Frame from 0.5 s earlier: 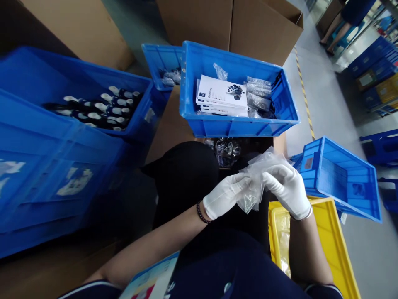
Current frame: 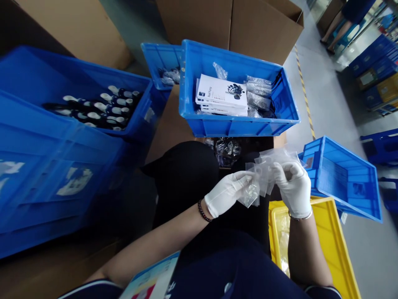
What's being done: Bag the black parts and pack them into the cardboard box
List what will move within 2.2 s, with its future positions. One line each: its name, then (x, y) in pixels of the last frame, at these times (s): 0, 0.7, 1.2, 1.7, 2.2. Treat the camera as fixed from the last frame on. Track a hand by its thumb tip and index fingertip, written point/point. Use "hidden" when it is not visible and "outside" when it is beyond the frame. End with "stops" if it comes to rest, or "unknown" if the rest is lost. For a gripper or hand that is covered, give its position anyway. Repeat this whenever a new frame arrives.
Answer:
bunch of clear plastic bags: (277, 166) (285, 165) (278, 166) (269, 171) (280, 167)
small clear zip bags: (251, 188) (252, 182) (248, 179) (245, 176) (252, 177)
left hand: (252, 178)/(255, 176) (252, 176)/(256, 173) (244, 167)/(249, 168) (237, 163)/(246, 163) (247, 173)/(244, 161)
right hand: (272, 165)/(276, 175) (287, 172)/(278, 170) (282, 169)/(278, 163) (263, 174)/(266, 181) (277, 169)/(281, 178)

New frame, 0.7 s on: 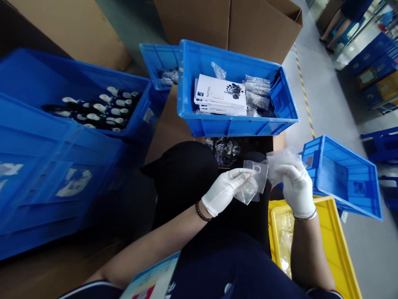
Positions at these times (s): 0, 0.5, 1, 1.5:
bunch of clear plastic bags: (284, 164) (277, 166) (268, 170) (279, 166)
small clear zip bags: (251, 181) (247, 178) (244, 176) (251, 176)
left hand: (250, 175)/(255, 173) (243, 166)/(248, 168) (236, 163)/(245, 163) (246, 173)/(242, 161)
right hand: (286, 171)/(277, 169) (281, 168)/(277, 162) (262, 174)/(265, 181) (276, 168)/(280, 177)

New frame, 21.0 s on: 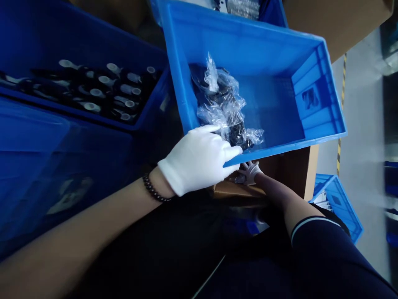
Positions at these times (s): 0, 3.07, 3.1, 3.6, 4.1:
large blue plastic crate: (249, 87) hidden hidden hidden (285, 108)
black part in clear wrapping: hidden hidden hidden (285, 166) (266, 62)
right hand: (244, 185)/(238, 170) (266, 167)/(264, 154) (265, 168)/(263, 156) (286, 170)/(290, 156) (258, 101)/(267, 60)

